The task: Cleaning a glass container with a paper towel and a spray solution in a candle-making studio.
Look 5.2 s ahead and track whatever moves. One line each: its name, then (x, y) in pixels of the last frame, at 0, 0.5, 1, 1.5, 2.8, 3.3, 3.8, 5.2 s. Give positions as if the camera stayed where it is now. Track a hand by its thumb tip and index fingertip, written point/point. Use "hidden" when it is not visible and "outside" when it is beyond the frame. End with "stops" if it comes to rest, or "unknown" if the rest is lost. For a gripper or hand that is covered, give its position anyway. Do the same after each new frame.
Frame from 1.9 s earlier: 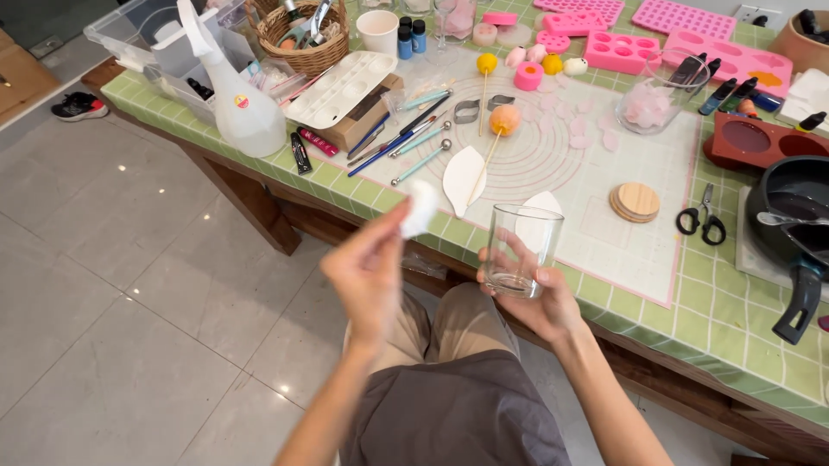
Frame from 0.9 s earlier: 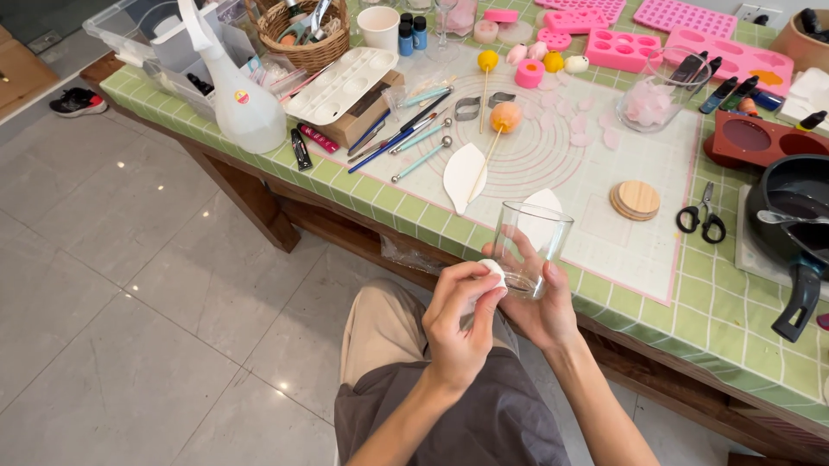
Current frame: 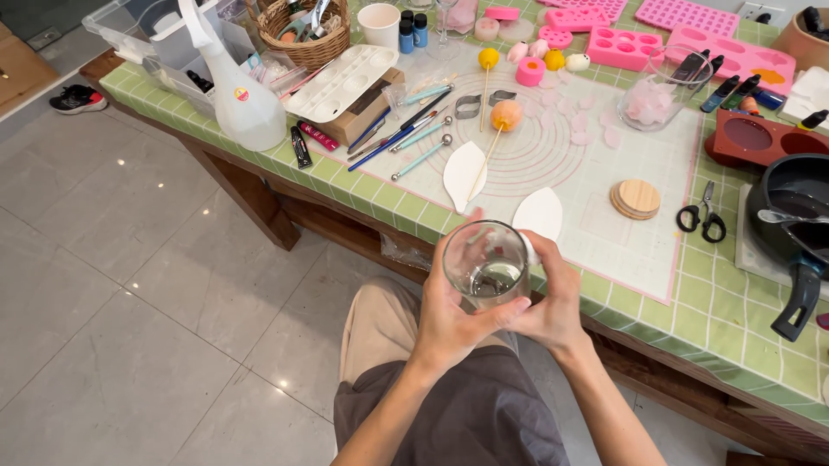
clear glass tumbler: (487, 265) (463, 245) (474, 249) (479, 247) (469, 248) (464, 243) (470, 247) (470, 240)
small crumpled paper towel: (527, 249) (543, 248) (544, 226) (515, 240) (490, 229) (481, 222) (480, 232) (502, 214)
left hand: (523, 307)/(477, 224) (492, 271)/(438, 202) (488, 277)/(470, 211) (481, 271)/(474, 210) (485, 276)/(456, 212) (479, 273)/(450, 208) (482, 276)/(454, 214) (486, 264)/(453, 201)
right hand: (488, 303)/(518, 232) (551, 250)/(540, 228) (564, 219)/(531, 218) (508, 252)/(516, 221) (482, 240)/(494, 226) (474, 241)/(485, 230) (474, 248)/(487, 234) (491, 220)/(507, 193)

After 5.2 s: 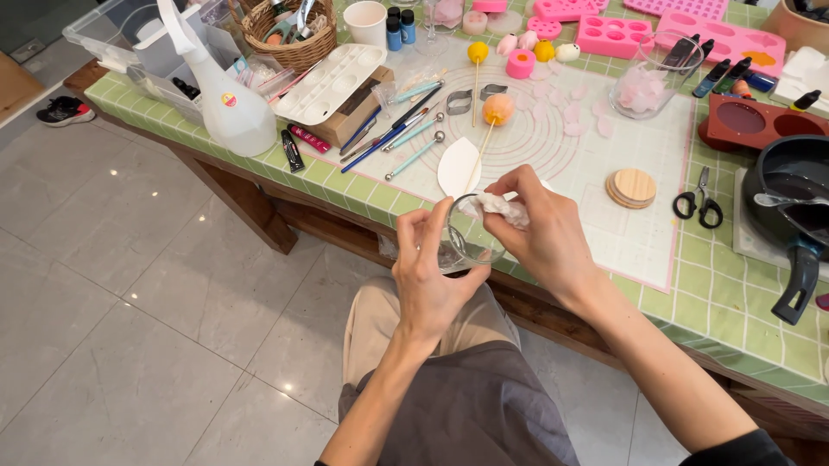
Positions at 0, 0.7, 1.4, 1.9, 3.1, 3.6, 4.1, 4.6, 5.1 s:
clear glass tumbler: (466, 236) (463, 249) (472, 256) (493, 253) (539, 258) (545, 263) (533, 266) (587, 277) (631, 311)
small crumpled paper towel: (497, 208) (467, 227) (496, 256) (537, 258) (564, 239) (564, 245) (659, 247) (613, 267) (637, 285)
left hand: (483, 259)/(447, 197) (488, 274)/(449, 211) (505, 288)/(456, 214) (523, 287)/(481, 213) (542, 293)/(535, 219) (545, 291)/(534, 221) (546, 303)/(536, 220) (589, 312)/(576, 242) (631, 341)/(633, 271)
right hand: (486, 215)/(502, 186) (476, 242)/(475, 230) (500, 255)/(495, 239) (535, 249)/(528, 233) (552, 246)/(563, 230) (553, 256)/(560, 237) (654, 228)/(653, 220) (597, 276)/(635, 230) (629, 285)/(646, 273)

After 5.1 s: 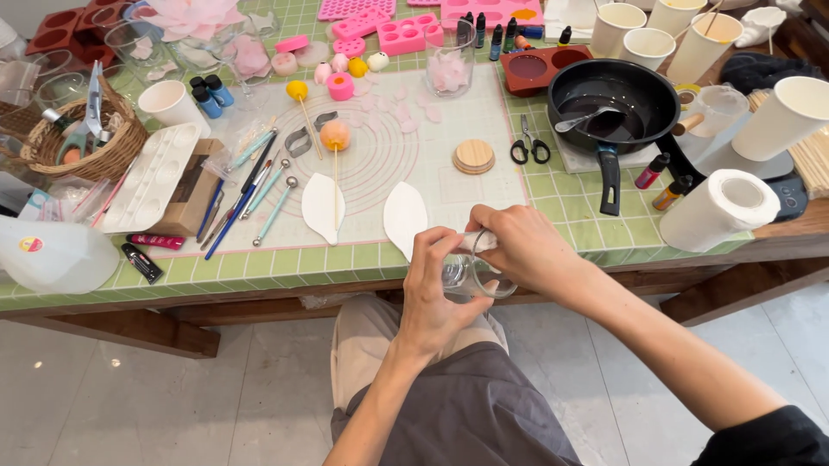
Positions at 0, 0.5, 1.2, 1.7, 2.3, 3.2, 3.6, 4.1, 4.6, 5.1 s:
clear glass tumbler: (477, 267) (480, 256) (412, 254) (378, 262) (384, 276) (391, 285) (393, 278) (404, 265) (466, 222) (474, 210)
small crumpled paper towel: (477, 242) (484, 234) (524, 211) (458, 225) (450, 244) (466, 256) (489, 238) (512, 221) (548, 208) (557, 206)
left hand: (492, 290)/(459, 235) (497, 286)/(465, 227) (441, 288)/(393, 227) (350, 278)/(406, 227) (368, 282)/(407, 239) (438, 307)/(383, 254) (438, 292)/(390, 252) (447, 288)/(391, 242) (479, 247)/(463, 191) (485, 236)/(473, 179)
right hand: (470, 245)/(479, 229) (484, 238)/(484, 222) (496, 212)/(497, 199) (448, 227)/(440, 208) (446, 257)/(423, 245) (484, 255)/(459, 240) (428, 268)/(416, 255) (512, 233)/(505, 231) (532, 233)/(548, 201) (695, 218)/(691, 207)

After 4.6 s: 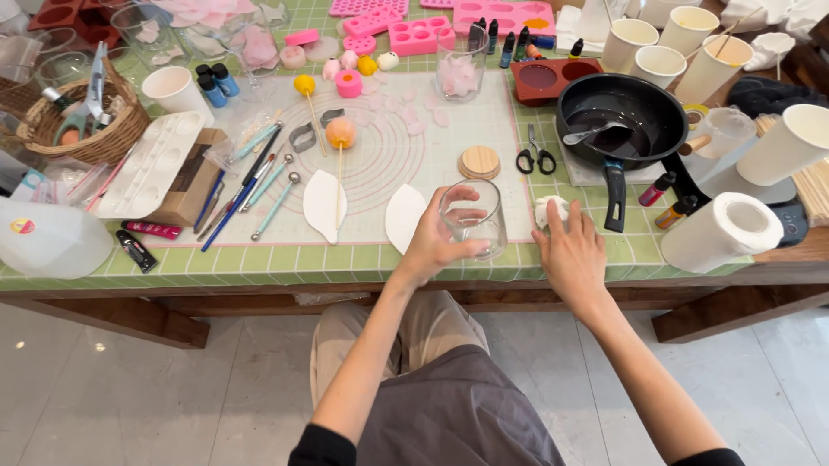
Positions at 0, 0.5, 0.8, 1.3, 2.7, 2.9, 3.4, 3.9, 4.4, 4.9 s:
clear glass tumbler: (471, 219) (479, 208) (483, 204) (483, 204) (483, 204) (483, 204) (483, 204) (483, 204) (483, 204) (465, 216)
white paper towel roll: (721, 233) (721, 233) (723, 229) (622, 308) (755, 228) outside outside outside hidden hidden
larger white paper towel sheet: hidden hidden hidden hidden (594, 340) (561, 310) (463, 240) (354, 179) (310, 155) (438, 225)
left hand: (483, 245)/(469, 188) (488, 235)/(479, 178) (459, 201)/(434, 140) (557, 327)/(566, 237) (599, 330)/(588, 328) (572, 275)/(572, 251) (433, 244)/(444, 227) (342, 157)/(322, 134) (315, 196)/(299, 160) (417, 249)/(424, 238)
right hand: (535, 235)/(553, 204) (700, 226)/(696, 216) (765, 222)/(766, 218) (647, 277)/(594, 261) (778, 228)/(789, 242) outside outside (826, 209)/(823, 190) (455, 236)/(520, 173) (454, 246)/(467, 193)

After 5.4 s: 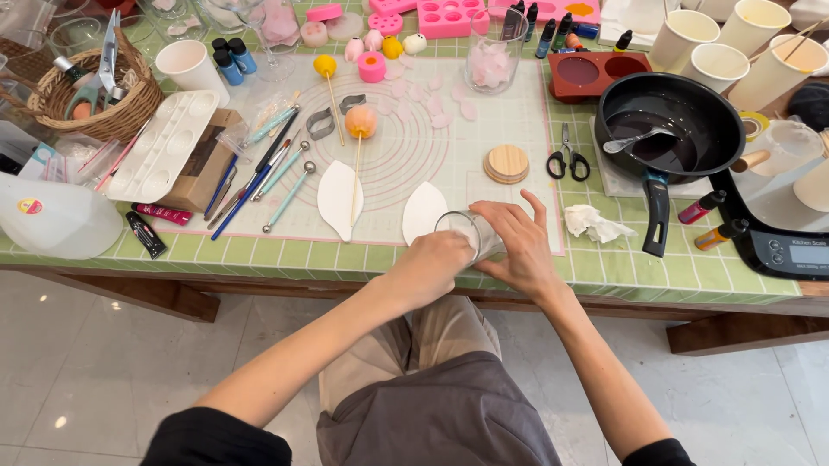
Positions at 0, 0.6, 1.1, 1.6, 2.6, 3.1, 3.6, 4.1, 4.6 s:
clear glass tumbler: (470, 237) (470, 235) (477, 233) (473, 241) (481, 236) (585, 255) (542, 269) (518, 307) (490, 284)
larger white paper towel sheet: (459, 233) (457, 235) (482, 235) (477, 246) (479, 234) (354, 219) (474, 256) (477, 230) (472, 212)
left hand: (448, 267)/(462, 259) (419, 254)/(445, 233) (499, 307)/(490, 250) (478, 284)/(485, 247) (490, 263)/(485, 218) (331, 224)/(340, 203) (467, 288)/(480, 246) (451, 231)/(473, 230) (449, 211)/(466, 213)
right hand: (477, 260)/(474, 209) (476, 258)/(472, 205) (480, 263)/(483, 205) (474, 268)/(474, 213) (474, 264)/(491, 198) (522, 245)/(591, 199) (501, 255)/(561, 203) (473, 282)/(522, 225) (460, 281)/(488, 220)

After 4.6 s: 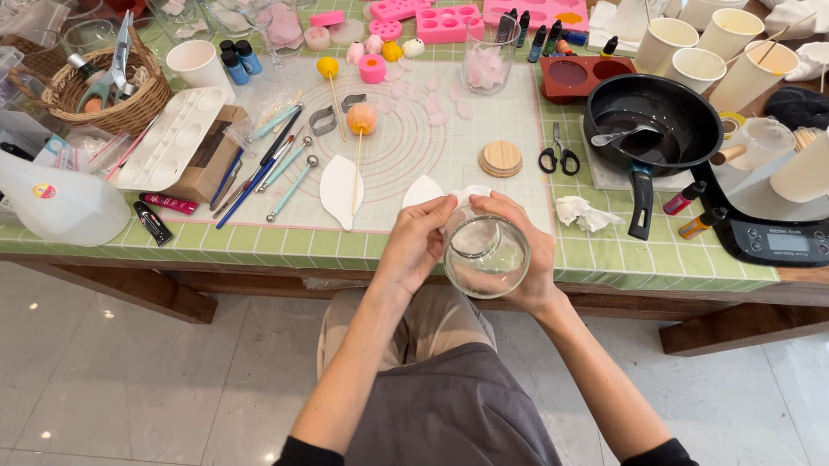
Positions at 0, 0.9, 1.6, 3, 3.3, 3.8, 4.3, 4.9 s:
clear glass tumbler: (486, 251) (496, 224) (466, 229) (464, 237) (463, 238) (462, 237) (470, 217) (462, 223)
larger white paper towel sheet: (469, 199) hidden (480, 233) (471, 236) (475, 235) (468, 243) (441, 214) (454, 225)
left hand: (447, 199)/(463, 201) (478, 231)/(494, 216) (455, 275)/(485, 223) (462, 274)/(467, 240) (454, 272)/(462, 246) (463, 269)/(462, 244) (448, 222)/(449, 206) (438, 220)/(419, 204)
right hand: (457, 263)/(484, 202) (469, 240)/(485, 191) (466, 254)/(480, 197) (463, 258)/(472, 210) (460, 255)/(474, 213) (465, 259)/(472, 214) (466, 244)/(477, 195) (467, 249)/(477, 205)

